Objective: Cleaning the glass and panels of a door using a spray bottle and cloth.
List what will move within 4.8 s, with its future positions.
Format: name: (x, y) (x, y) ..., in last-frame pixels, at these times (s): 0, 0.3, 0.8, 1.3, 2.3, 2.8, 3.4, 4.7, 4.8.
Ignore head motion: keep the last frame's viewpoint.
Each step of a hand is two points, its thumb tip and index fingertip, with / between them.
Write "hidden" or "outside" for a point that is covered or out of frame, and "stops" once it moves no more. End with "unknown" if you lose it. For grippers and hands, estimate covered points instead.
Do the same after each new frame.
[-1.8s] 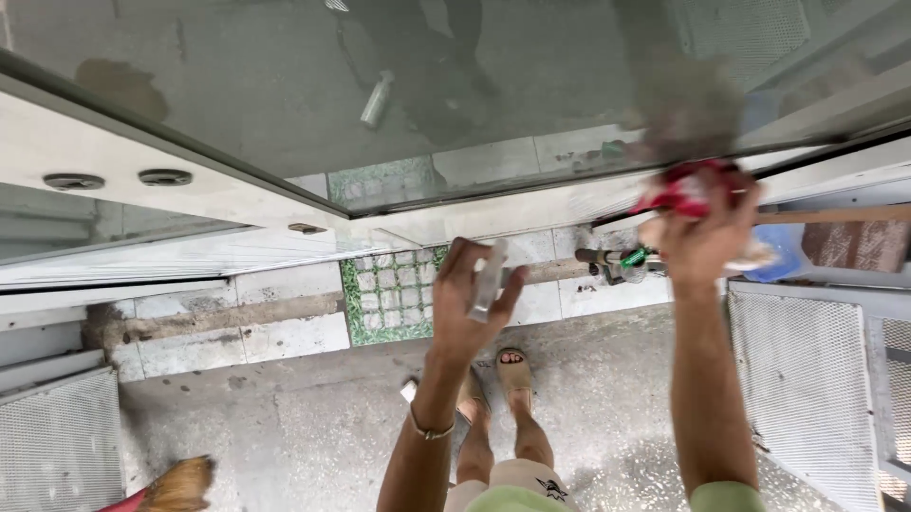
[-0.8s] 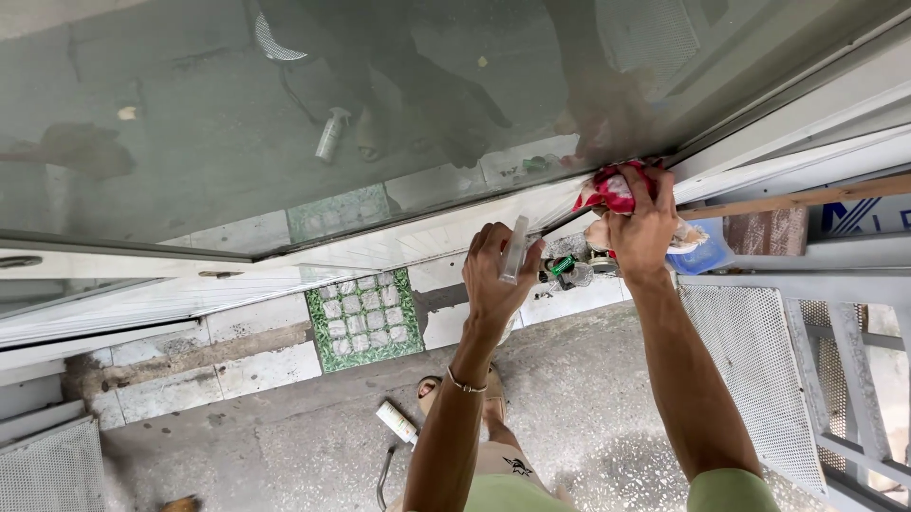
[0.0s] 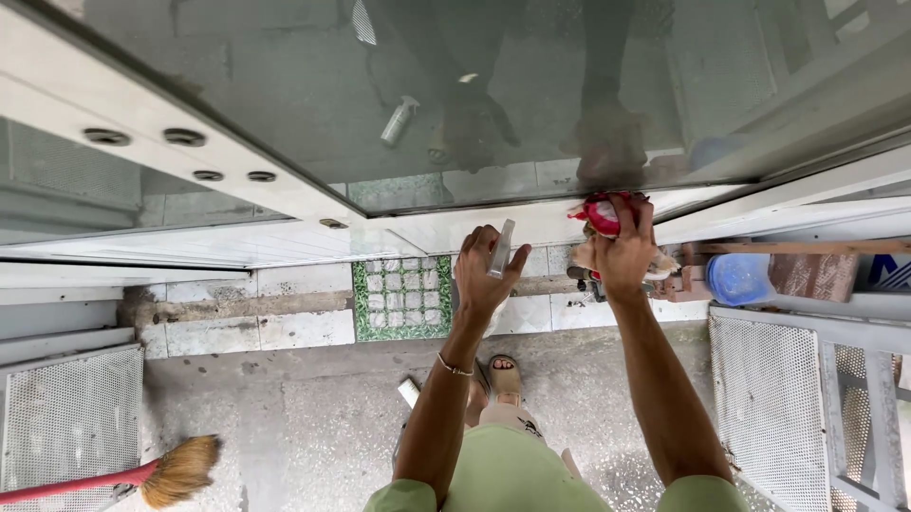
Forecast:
red and pale pink cloth: (608, 220) (608, 219) (538, 233) (516, 232) (492, 234) (452, 235) (454, 239) (654, 224) (667, 217)
clear plastic spray bottle: (500, 259) (489, 264) (453, 274) (421, 272) (391, 279) (385, 271) (375, 276) (492, 276) (499, 278)
left hand: (527, 249)/(502, 251) (518, 255)/(489, 257) (478, 262)/(455, 271) (441, 260)/(422, 266) (409, 262)/(392, 274) (405, 254)/(386, 268) (390, 253)/(376, 271) (512, 260)/(498, 264) (518, 262)/(505, 265)
right hand: (596, 213)/(608, 197) (603, 214)/(614, 199) (532, 228)/(542, 209) (511, 228)/(516, 209) (489, 233)/(491, 209) (446, 237)/(446, 211) (451, 239)/(453, 217) (660, 244)/(670, 207) (670, 234)/(692, 200)

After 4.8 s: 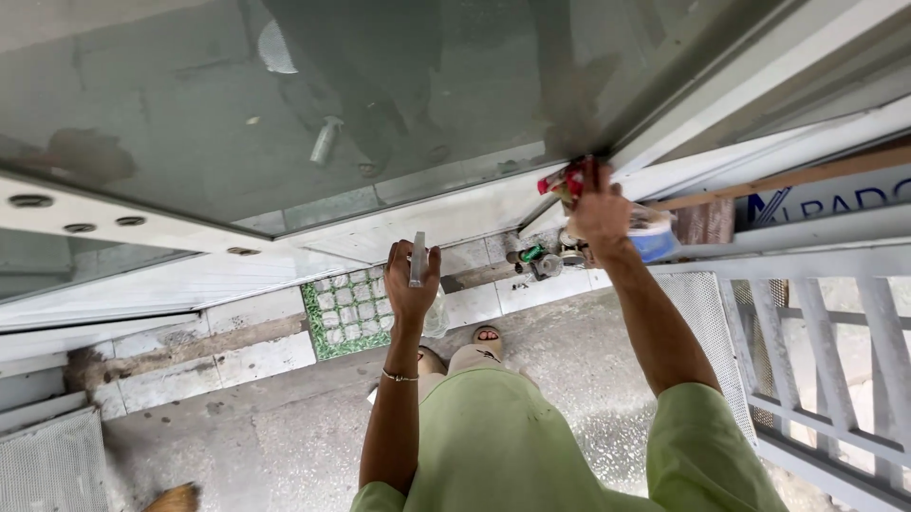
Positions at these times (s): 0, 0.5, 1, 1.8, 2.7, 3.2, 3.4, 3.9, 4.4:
red and pale pink cloth: (569, 188) (580, 181) (535, 288) (570, 300) (562, 287) (471, 299) (452, 302) (442, 309) (459, 312)
clear plastic spray bottle: (420, 270) (421, 279) (533, 224) (585, 190) (536, 224) (379, 281) (350, 294) (331, 301) (330, 301)
left hand: (434, 253)/(423, 257) (437, 263)/(426, 265) (554, 219)/(531, 219) (604, 190)/(586, 186) (546, 228)/(532, 229) (389, 266)/(381, 280) (365, 274)/(350, 285) (337, 283)/(333, 296) (344, 280)/(330, 294)
right hand: (575, 202)/(586, 169) (586, 182)/(597, 179) (530, 267)/(547, 232) (586, 288)/(587, 275) (579, 271)/(579, 261) (482, 284)/(482, 269) (461, 288)/(462, 270) (447, 295)/(451, 275) (466, 296)/(467, 277)

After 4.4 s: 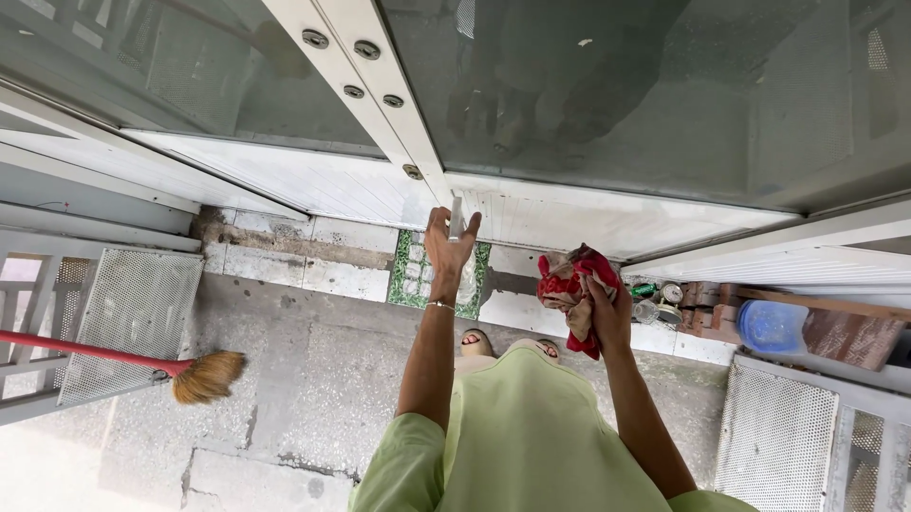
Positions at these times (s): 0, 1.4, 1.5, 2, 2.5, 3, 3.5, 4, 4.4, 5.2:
red and pale pink cloth: (574, 290) (650, 319) (643, 323) (625, 302) (618, 308) (710, 270) (761, 229) (570, 217) (463, 198) (696, 225)
clear plastic spray bottle: (457, 230) (598, 306) (594, 308) (564, 285) (591, 310) (544, 297) (546, 293) (470, 275) (420, 276) (485, 303)
left hand: (477, 217)/(458, 224) (649, 326)/(630, 281) (639, 327)/(625, 283) (594, 288)/(582, 294) (625, 329)/(615, 322) (576, 298)/(589, 285) (580, 295)/(581, 292) (496, 270)/(504, 254) (443, 260)/(442, 252) (508, 288)/(506, 280)
right hand: (590, 279)/(595, 262) (670, 307)/(669, 289) (662, 319)/(668, 297) (689, 299)/(700, 273) (604, 353)/(649, 257) (713, 272)/(724, 287) (758, 229)/(785, 226) (567, 210)/(581, 206) (461, 196)/(457, 189) (713, 234)/(721, 224)

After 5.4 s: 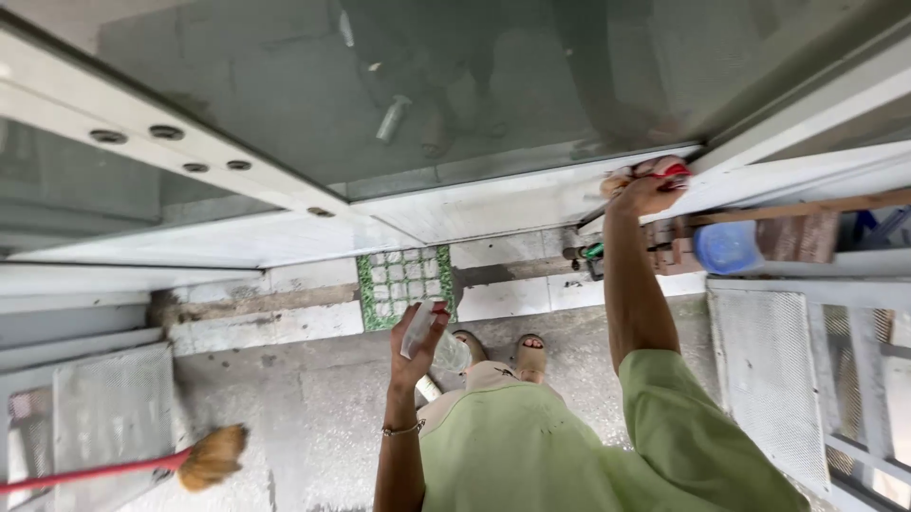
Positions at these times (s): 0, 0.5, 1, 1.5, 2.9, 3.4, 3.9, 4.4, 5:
red and pale pink cloth: (652, 176) (579, 191) (415, 221) (390, 251) (439, 285) (352, 204) (377, 166) (420, 225) (419, 222)
clear plastic spray bottle: (426, 334) (375, 342) (339, 335) (329, 343) (373, 310) (388, 292) (425, 266) (419, 267) (412, 274)
left hand: (452, 317)/(449, 308) (396, 321)/(395, 314) (358, 312)/(357, 304) (344, 319)/(344, 312) (393, 295)/(377, 302) (397, 271)/(393, 278) (433, 252)/(429, 255) (426, 253)/(424, 255) (415, 258)/(415, 259)
right hand: (674, 176)/(665, 178) (581, 187)/(602, 184) (404, 221)/(435, 212) (379, 262)/(381, 242) (438, 295)/(435, 261) (361, 214)/(336, 205) (345, 177)/(345, 177) (421, 233)/(411, 228) (426, 221)/(414, 208)

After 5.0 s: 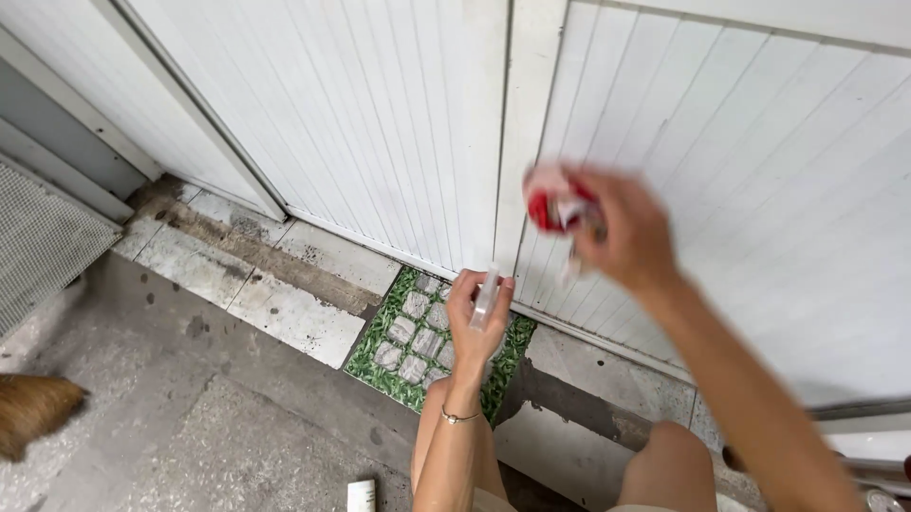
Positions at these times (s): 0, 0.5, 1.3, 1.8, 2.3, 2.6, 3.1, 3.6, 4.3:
red and pale pink cloth: (562, 208) (481, 47) (498, 334) (578, 344) (849, 419) outside outside outside outside
clear plastic spray bottle: (484, 304) (481, 325) (454, 329) (545, 265) outside outside outside outside outside
left hand: (508, 278)/(504, 281) (503, 311)/(500, 312) (471, 315)/(464, 317) (578, 246)/(560, 258) outside outside outside outside outside
right hand: (576, 215)/(574, 172) (425, 77)/(437, 32) (513, 337)/(494, 318) (581, 356)/(588, 325) (842, 440)/(882, 413) outside outside outside outside

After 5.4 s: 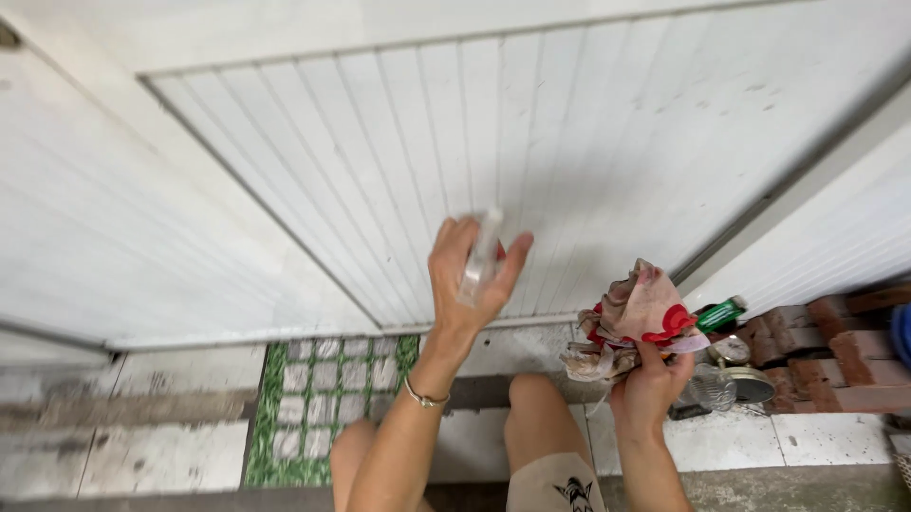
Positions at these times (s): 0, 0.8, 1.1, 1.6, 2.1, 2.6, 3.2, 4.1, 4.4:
red and pale pink cloth: (635, 321) (447, 311) (438, 312) (417, 306) (378, 307) (383, 290) (391, 265) (266, 268) (241, 276)
clear plastic spray bottle: (478, 263) (428, 396) (434, 399) (429, 408) (429, 408) (429, 408) (429, 408) (432, 396) (454, 385)
left hand: (530, 236)/(501, 260) (462, 403)/(420, 354) (465, 417)/(429, 372) (370, 338)/(355, 322) (377, 315)/(356, 274) (389, 308)/(365, 274) (397, 292)/(361, 248) (270, 256)/(229, 276) (245, 266)/(200, 287)
right hand: (646, 341)/(668, 316) (454, 317)/(466, 296) (443, 319)/(449, 301) (417, 314)/(421, 290) (400, 304)/(382, 279) (416, 309)/(379, 270) (406, 263)/(406, 241) (418, 417)/(453, 348) (449, 341)/(444, 329)

